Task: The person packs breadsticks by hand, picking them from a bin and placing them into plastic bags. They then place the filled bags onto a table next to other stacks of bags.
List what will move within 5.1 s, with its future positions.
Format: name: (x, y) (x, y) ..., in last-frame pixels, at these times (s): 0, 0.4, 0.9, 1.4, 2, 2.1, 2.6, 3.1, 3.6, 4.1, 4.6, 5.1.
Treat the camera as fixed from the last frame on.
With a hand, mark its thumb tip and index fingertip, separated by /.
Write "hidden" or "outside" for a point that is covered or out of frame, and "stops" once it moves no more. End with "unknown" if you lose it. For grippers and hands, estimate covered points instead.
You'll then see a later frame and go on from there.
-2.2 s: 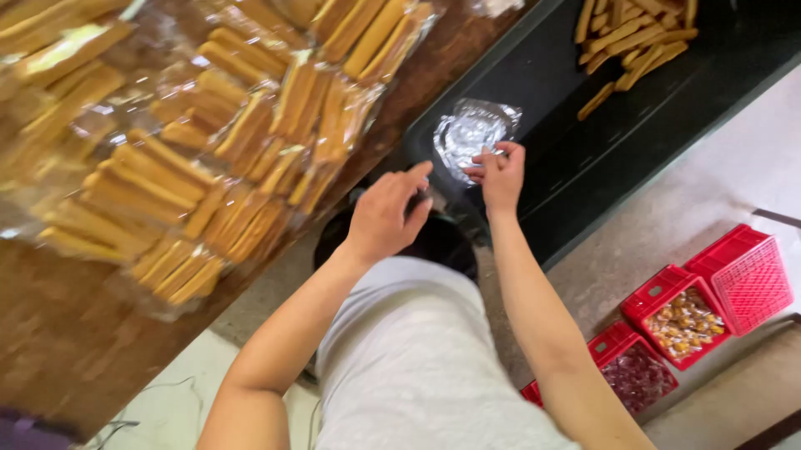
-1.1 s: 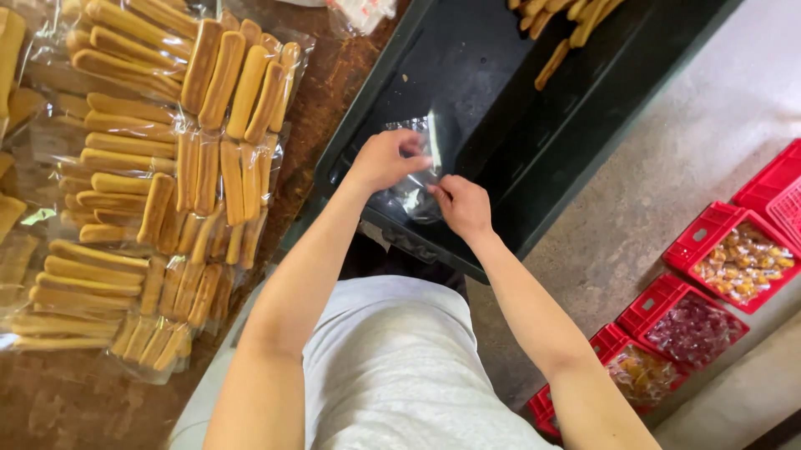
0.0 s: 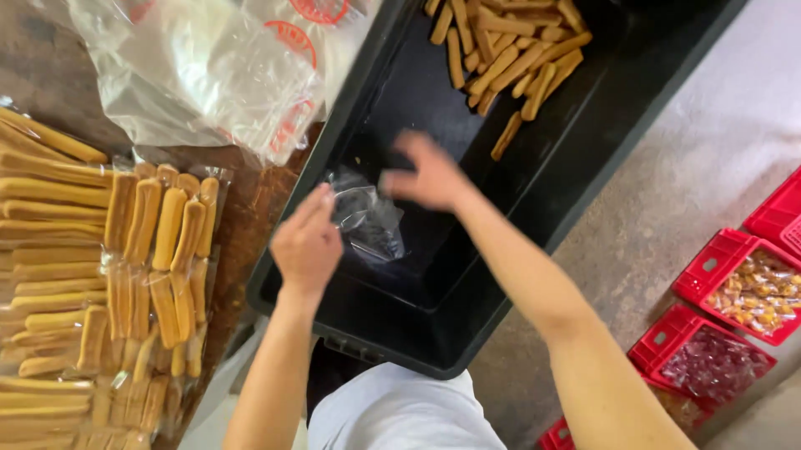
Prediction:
small clear plastic bag: (360, 212) (307, 182) (311, 185) (307, 194) (321, 202) (319, 203) (310, 206) (312, 201) (314, 208) (324, 294) (386, 311) (380, 340)
pile of loose breadsticks: (513, 50) (481, 32) (451, 103) (411, 149) (361, 251) (337, 263) stops
bunch of breadsticks: hidden hidden hidden hidden hidden (426, 208) (385, 213) (399, 216) (395, 244) (391, 276) (408, 333) (378, 338)
left hand: (323, 221)/(333, 197) (267, 187)/(276, 168) (272, 184)/(281, 166) (270, 199)/(279, 181) (284, 205)/(291, 191) (282, 206)/(288, 193) (275, 205)/(279, 193) (276, 203)/(279, 190) (279, 207)/(283, 193) (310, 299)/(321, 274) (389, 355)/(419, 350) (367, 337)/(370, 302)
right hand: (399, 184)/(404, 142) (454, 0)/outside (506, 26)/(526, 13) (450, 151)/(467, 121) (406, 226)/(418, 211) (407, 219)/(420, 207) (382, 227)/(382, 215) (389, 227)/(387, 213) (368, 185)/(377, 173) (394, 290)/(409, 269) (395, 347)/(396, 306) (392, 373)/(394, 335)

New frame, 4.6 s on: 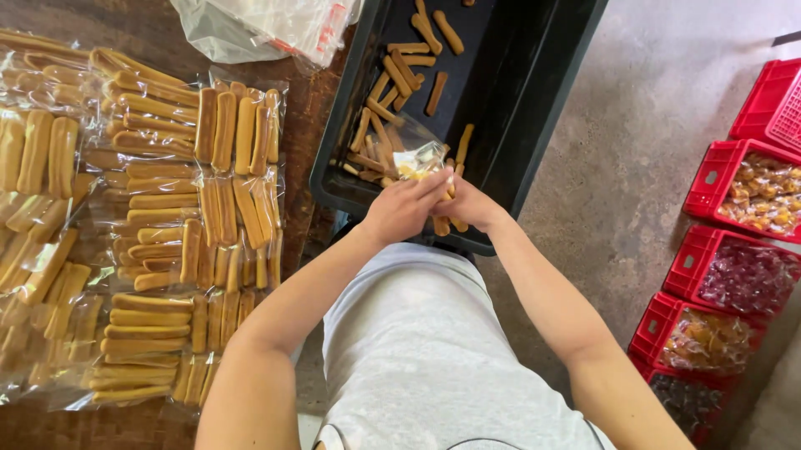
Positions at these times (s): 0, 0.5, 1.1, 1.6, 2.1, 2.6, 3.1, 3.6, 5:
small clear plastic bag: (417, 153) (417, 174) (410, 176) (392, 187) (382, 194) (222, 206) (166, 208) (180, 197) (186, 190)
bunch of breadsticks: (438, 198) (416, 171) (407, 181) (393, 188) (386, 194) (222, 206) (166, 208) (180, 197) (186, 190)
left hand: (425, 206)/(449, 180) (404, 186)/(403, 138) (408, 214)/(402, 181) (358, 187)/(364, 175) (354, 202)/(357, 199) (165, 236)/(179, 235) (80, 248)/(91, 246) (206, 209)/(128, 220) (312, 219)/(295, 206)
right hand: (428, 209)/(424, 178) (429, 201)/(427, 170) (439, 171)/(421, 154) (397, 207)/(388, 197) (369, 197)/(369, 193) (369, 162)/(366, 163) (362, 176)/(359, 175) (359, 180)/(357, 178) (430, 145)/(432, 143)

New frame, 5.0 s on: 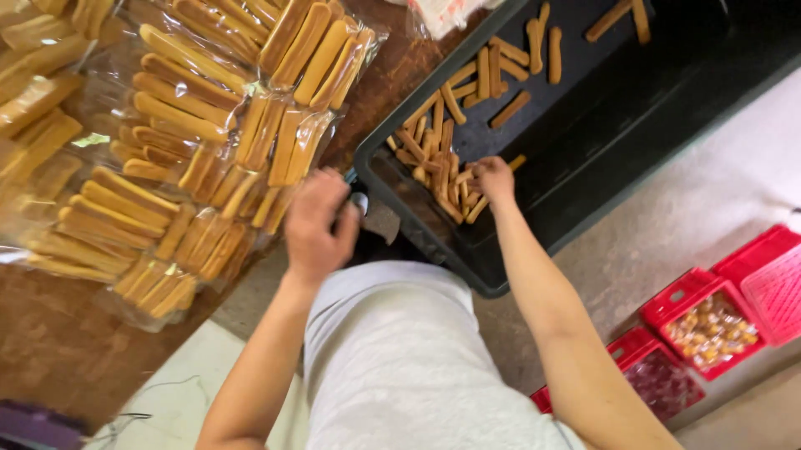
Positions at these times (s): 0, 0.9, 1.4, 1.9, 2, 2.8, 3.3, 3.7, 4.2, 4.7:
small clear plastic bag: hidden hidden (443, 165) (479, 151) (496, 163) (486, 208) (456, 142) (455, 141) (450, 164) (492, 161)
bunch of breadsticks: hidden hidden hidden hidden hidden hidden (486, 99) (478, 103) (497, 158) (504, 176)
left hand: (342, 206)/(332, 186) (510, 111)/(514, 87) (447, 165)/(449, 151) (459, 171)/(452, 145) (474, 185)/(460, 150) (481, 209)/(469, 206) (435, 146)/(448, 121) (439, 136)/(449, 112) (445, 143)/(460, 115) (489, 208)/(534, 177)
right hand: (474, 164)/(477, 162) (436, 161)/(434, 135) (444, 160)/(448, 148) (488, 149)/(487, 164) (516, 151)/(511, 173) (498, 207)/(503, 219) (467, 129)/(495, 96) (476, 122)/(498, 100) (493, 179)/(488, 168) (503, 203)/(511, 184)

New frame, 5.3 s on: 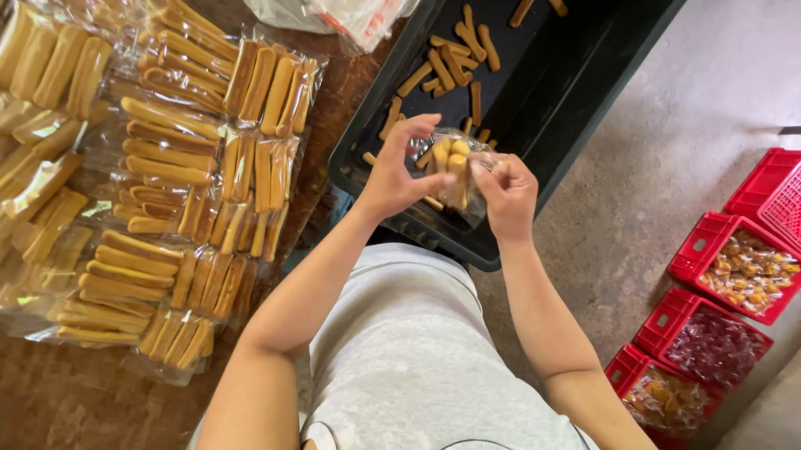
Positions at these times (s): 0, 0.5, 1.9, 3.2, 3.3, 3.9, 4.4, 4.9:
small clear plastic bag: (453, 169) (470, 177) (195, 80) stops
small clear plastic bag: (412, 153) (412, 153) (412, 153) (428, 149) (434, 151) (432, 175) (435, 140) (387, 164)
bunch of breadsticks: (452, 169) (455, 179) (195, 80) stops
left hand: (450, 185)/(438, 125) (463, 203)/(440, 167) (79, 91)/(51, 98) (393, 148)/(376, 123) (397, 149)/(382, 129) (445, 165)/(432, 167) (435, 157)/(419, 157) (373, 159)/(378, 145)
right hand: (479, 168)/(487, 181) (506, 183)/(471, 153) (441, 181)/(437, 166) (437, 161)/(439, 152) (461, 154)/(463, 142) (443, 177)/(445, 180) (454, 158)/(460, 166) (425, 174)/(439, 177)

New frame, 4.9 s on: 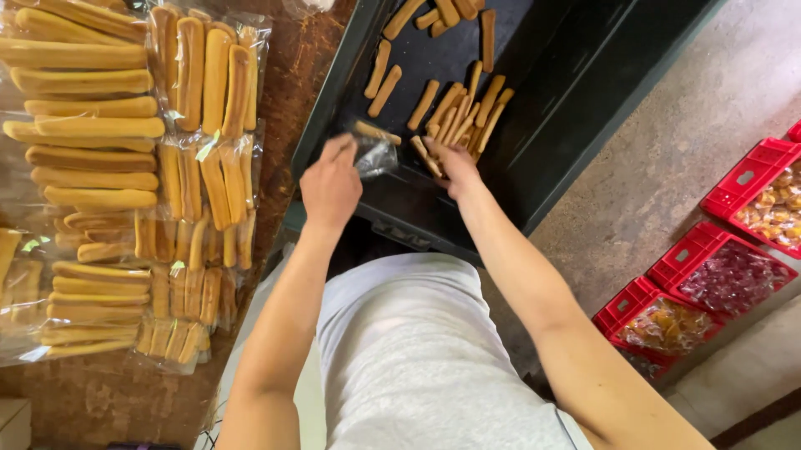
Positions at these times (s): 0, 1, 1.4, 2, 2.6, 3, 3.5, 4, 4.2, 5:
small clear plastic bag: (373, 156) (439, 130) (458, 185) (448, 174) (492, 219) (454, 188) (423, 214) (344, 198) (250, 107) outside
bunch of breadsticks: (448, 135) (470, 237) (449, 216) (447, 178) (470, 228) (449, 205) (422, 215) (346, 197) (250, 115) outside
left hand: (352, 162)/(358, 141) (416, 179)/(434, 150) (440, 229)/(459, 192) (435, 204)/(445, 155) (483, 265)/(479, 214) (428, 240)/(437, 207) (396, 240)/(403, 226) (313, 212)/(309, 207) (182, 125)/(188, 134) outside
right hand: (426, 146)/(443, 141) (466, 218)/(440, 200) (482, 208)/(447, 212) (451, 233)/(452, 218) (548, 245)/(567, 224) (463, 244)/(449, 230) (434, 250)/(427, 229) (440, 228)/(436, 199) (463, 220)/(461, 196) (429, 189)/(425, 169)

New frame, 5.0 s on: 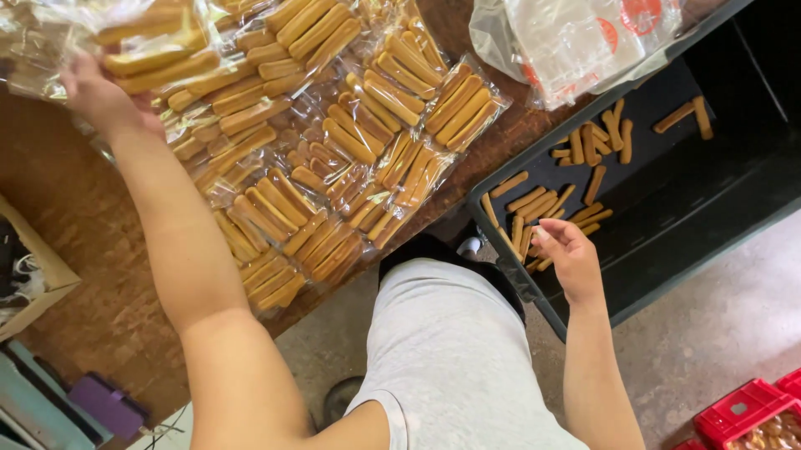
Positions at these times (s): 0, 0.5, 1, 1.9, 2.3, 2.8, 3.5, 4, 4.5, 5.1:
small clear plastic bag: (150, 44) (187, 70) stops
small clear plastic bag: hidden hidden hidden hidden hidden hidden (596, 62) (608, 51) (599, 94) (591, 51)
bunch of breadsticks: (153, 44) (187, 70) stops
left hand: (83, 52)/(80, 46) (397, 147)/(397, 133) (532, 263)/(537, 243) (562, 100)/(569, 84) (560, 65)/(561, 60) (599, 54)/(595, 53) (576, 82)/(579, 76) (617, 53)/(613, 50) (582, 108)/(573, 102) (585, 68)/(579, 73)
right hand: (542, 234)/(541, 224) (529, 255)/(531, 253) (512, 212)/(513, 213) (564, 285)/(559, 283) (570, 294)/(564, 291) (602, 316)/(598, 312) (590, 294)/(585, 290) (588, 290)/(582, 286) (591, 270)/(618, 251) (549, 251)/(554, 238)

